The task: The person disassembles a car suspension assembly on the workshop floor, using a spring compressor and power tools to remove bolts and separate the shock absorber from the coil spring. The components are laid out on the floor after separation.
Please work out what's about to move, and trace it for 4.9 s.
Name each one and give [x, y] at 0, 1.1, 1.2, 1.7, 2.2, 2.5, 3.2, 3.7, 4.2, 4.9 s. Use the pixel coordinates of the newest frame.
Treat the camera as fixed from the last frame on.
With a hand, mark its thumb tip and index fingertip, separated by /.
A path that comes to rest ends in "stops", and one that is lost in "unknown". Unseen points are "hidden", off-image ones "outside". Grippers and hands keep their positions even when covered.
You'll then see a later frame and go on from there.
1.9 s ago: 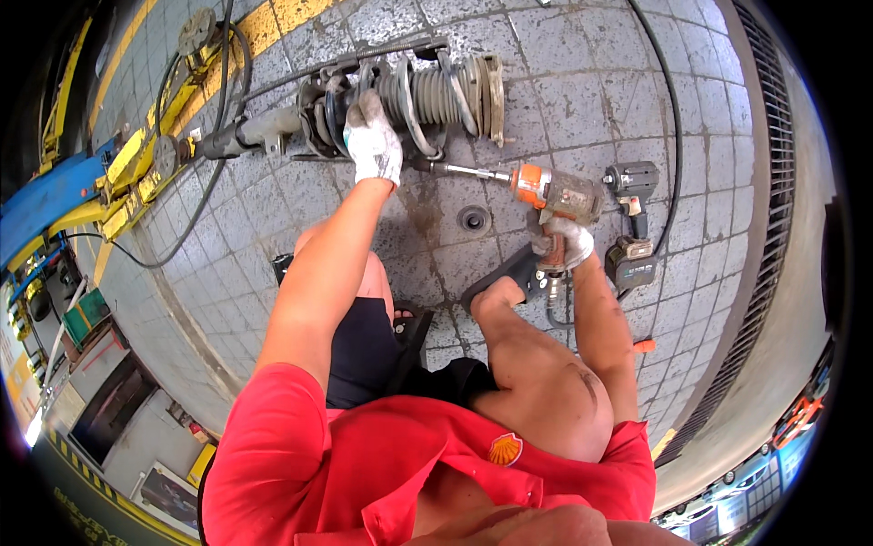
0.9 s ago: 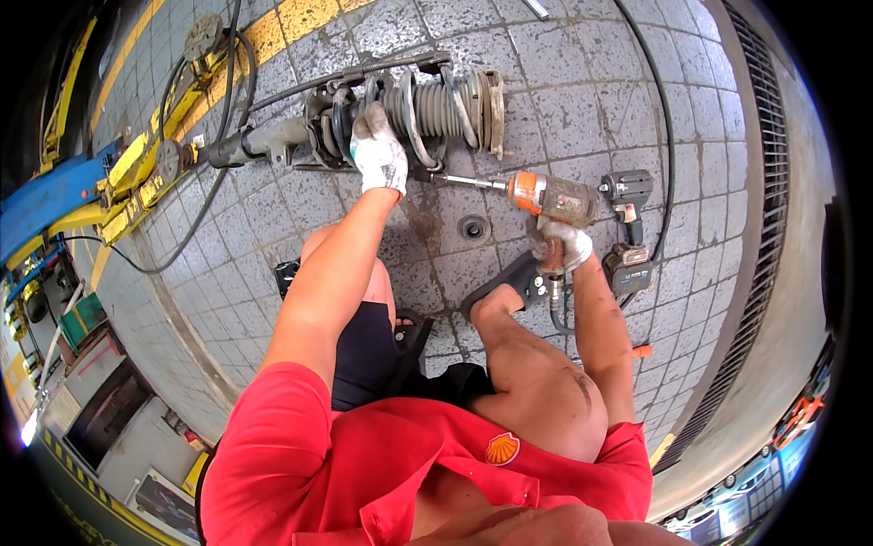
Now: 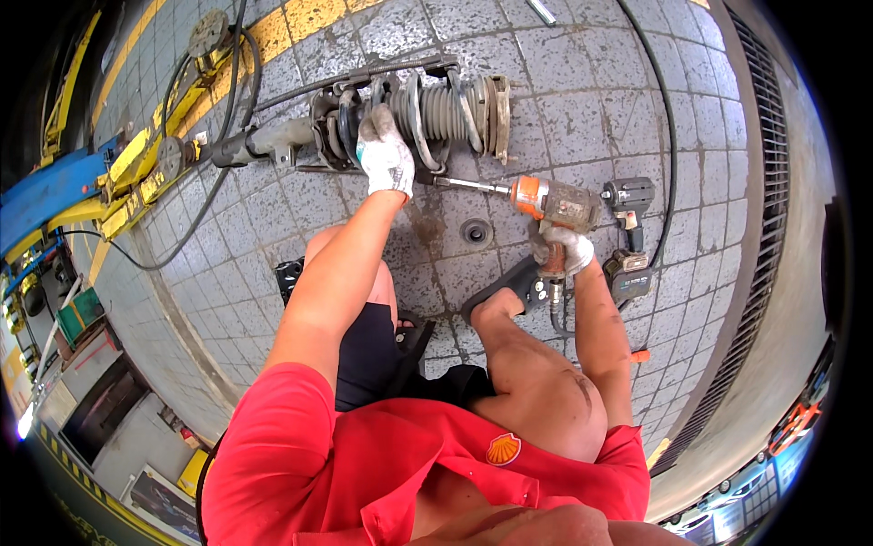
orange pneumatic impact wrench: [559, 205] [555, 205] [555, 204] [555, 204] [554, 205] [553, 204] [553, 204] [551, 207] [584, 222] [585, 217]
right hand: [549, 233]/[538, 228] [548, 235]/[537, 229] [547, 235]/[538, 231] [545, 235]/[534, 227] [545, 234]/[532, 229] [544, 233]/[532, 227] [543, 231]/[532, 225] [543, 224]/[532, 219] [578, 234]/[588, 231] [487, 185]/[488, 177]

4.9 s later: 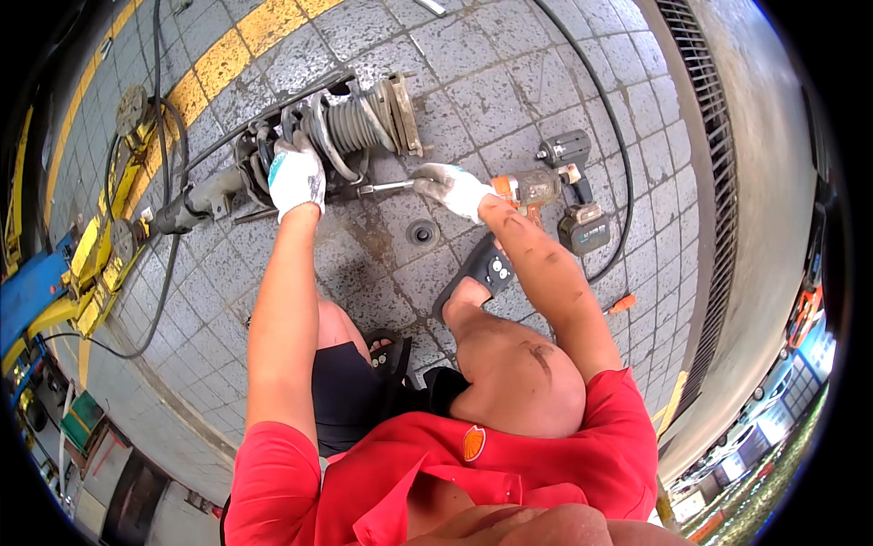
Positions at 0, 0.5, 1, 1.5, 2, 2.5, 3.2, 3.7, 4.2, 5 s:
black cordless impact wrench: [577, 184] [577, 184] [577, 184] [577, 184] [577, 184] [578, 188] [543, 149] [500, 148] [505, 143] [511, 145]
chrome socket extension bar: [390, 187] [504, 156] [504, 156] [504, 156] [504, 156] [504, 156] [504, 156] hidden hidden hidden
chrome deep socket: [431, 5] [431, 5] [410, 9] [432, 109] [427, 112] [434, 110] [434, 110] [430, 106] [433, 98] [434, 105]
left hand: [301, 134]/[293, 149] [289, 110]/[281, 125] [317, 154]/[304, 161] [315, 153]/[298, 159] [299, 140]/[284, 152] [300, 141]/[284, 151] [294, 142]/[276, 152] [294, 144]/[277, 157] [292, 137]/[275, 151] [293, 152]/[273, 169]
right hand: [419, 185]/[419, 178] [491, 113]/[492, 110] [424, 19]/[416, 4] [443, 99]/[446, 88] [429, 99]/[431, 101] [568, 192]/[584, 174] [527, 118]/[525, 137] [480, 127]/[472, 139] [483, 141]/[476, 144] [483, 145]/[475, 149]

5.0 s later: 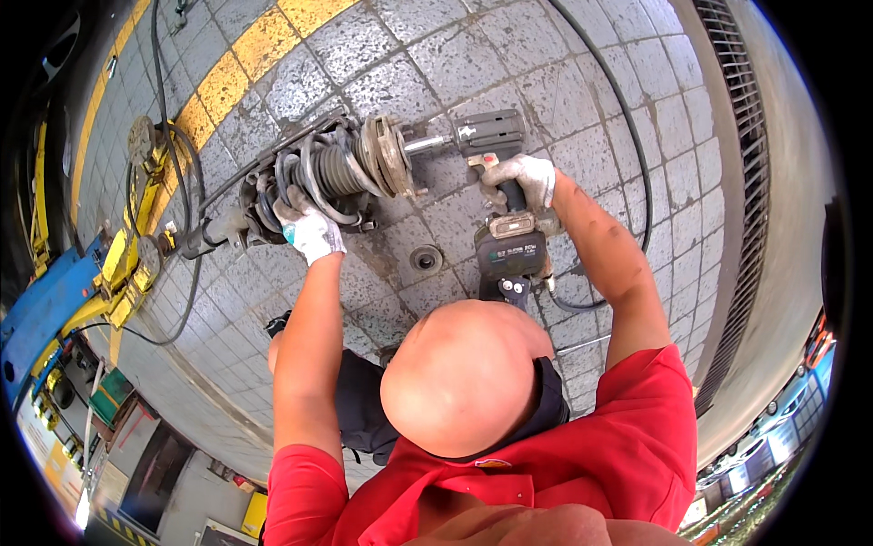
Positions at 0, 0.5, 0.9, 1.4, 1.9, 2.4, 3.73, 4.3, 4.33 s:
left hand: [294, 186]/[280, 196] [293, 186]/[279, 196] [290, 188]/[277, 199] [291, 190]/[276, 201] [292, 189]/[278, 200] [292, 187]/[279, 198] [289, 191]/[273, 196] [292, 214]/[266, 199] [292, 209]/[266, 199]
right hand: [483, 179]/[476, 180] [476, 156]/[477, 170] [483, 168]/[477, 175] [476, 168]/[475, 175] [474, 166]/[468, 173] [477, 170]/[472, 177] [482, 159]/[455, 163] [471, 166]/[455, 169] [472, 167]/[456, 169]

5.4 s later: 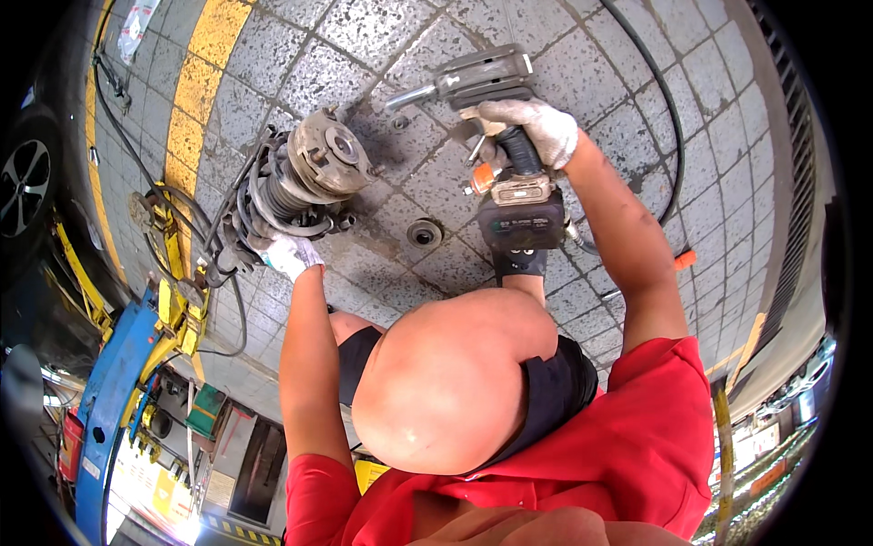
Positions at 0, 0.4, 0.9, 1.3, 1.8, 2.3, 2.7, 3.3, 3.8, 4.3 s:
dirty gray shock absorber: [240, 248] [237, 250] [237, 253] [231, 259] [238, 270] [242, 244] [245, 235] [246, 239] [251, 241] [253, 251]
coil spring with compressor clamps and top mount: [293, 184] [293, 187] [291, 184] [291, 184] [286, 210] [282, 209] [267, 240] [276, 220] [278, 217] [288, 209]
black cordless impact wrench: [516, 145] [580, 100] [568, 130] [531, 101] stops
chrome deep socket: [411, 97] [493, 46] [497, 40] stops
left hand: [280, 227]/[257, 226] [286, 228]/[258, 222] [262, 215]/[258, 222] [268, 207]/[258, 210] [260, 256]/[248, 246] [255, 240]/[233, 214] [251, 224]/[235, 202] [252, 230]/[241, 209] [259, 231]/[248, 211] [262, 250]/[253, 229]
right hand: [483, 105]/[464, 115] [555, 54]/[549, 77] [521, 81]/[526, 64] [420, 132]/[405, 111] [438, 165]/[441, 130] [336, 169]/[367, 100] [324, 174]/[301, 111] [333, 171]/[298, 122] [335, 164]/[295, 116] [342, 153]/[296, 111]

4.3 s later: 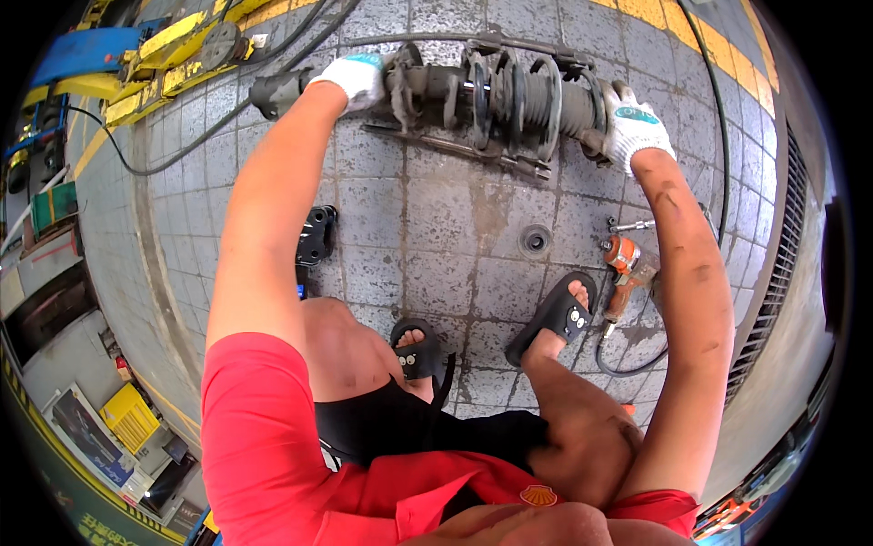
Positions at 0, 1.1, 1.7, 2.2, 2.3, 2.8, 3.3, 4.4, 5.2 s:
dirty gray shock absorber: [362, 82] [298, 121] [224, 197] [260, 289] [285, 291] [374, 277] [385, 330] [378, 277] [416, 285]
curved rubber spring seat pad: hidden [330, 137] [255, 207] [293, 308] [329, 315] [421, 311] [409, 368] [383, 333] [426, 347]
left hand: [376, 90]/[387, 69] [295, 127]/[292, 123] [230, 211]/[222, 200] [262, 307]/[251, 285] [284, 314]/[274, 292] [371, 312]/[364, 278] [366, 327]/[374, 295] [383, 283]/[382, 255] [395, 294]/[409, 274]
right hand: [593, 135]/[604, 83] [602, 130]/[604, 72] [602, 121]/[607, 61] [365, 299]/[352, 220] [325, 313]/[314, 243] [385, 302]/[363, 239] [375, 376]/[378, 324] [351, 375]/[373, 328] [387, 387]/[363, 342]

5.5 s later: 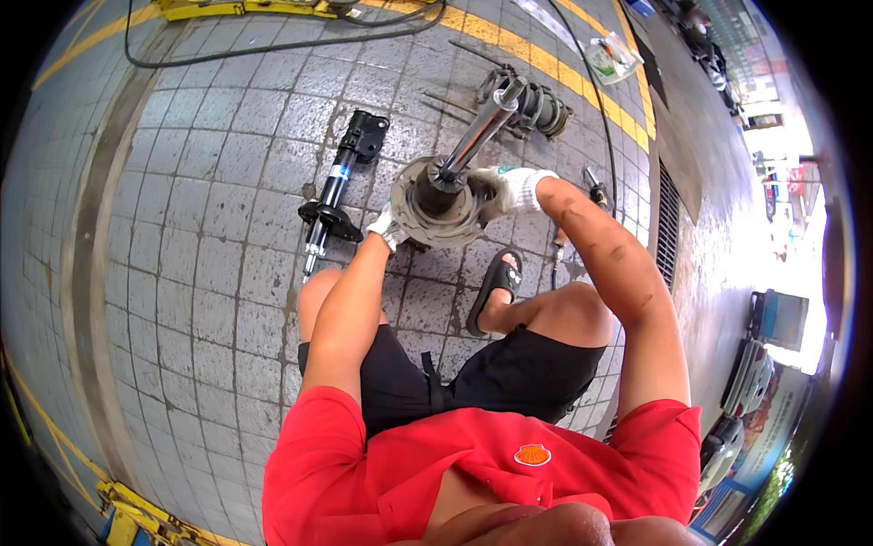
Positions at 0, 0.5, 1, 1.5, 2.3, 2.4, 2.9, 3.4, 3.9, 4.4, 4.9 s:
dirty gray shock absorber: [434, 202] [427, 206] [447, 213] [453, 212] [475, 192] [475, 191] [486, 204] [500, 215] [473, 182] [447, 176] [219, 215]
curved rubber spring seat pad: [464, 225] [457, 234] [478, 239] [485, 240] [497, 229] [490, 230] [500, 242] [512, 238] [590, 224] [593, 200] [602, 193]
left hand: [415, 194]/[427, 189] [410, 197]/[419, 187] [410, 195]/[428, 195] [428, 197]/[442, 199] [453, 197]/[466, 189] [451, 196]/[462, 187] [482, 218]/[485, 197] [497, 225]/[495, 196] [464, 205]/[462, 195] [416, 176]/[434, 162] [211, 195]/[218, 190]
right hand: [489, 222]/[462, 183] [473, 236]/[462, 191] [479, 237]/[455, 195] [497, 230]/[484, 214] [518, 252]/[511, 229] [510, 254]/[501, 226] [493, 252]/[499, 239] [505, 218]/[526, 233] [582, 247]/[579, 246] [616, 219]/[598, 233] [636, 218]/[615, 244]

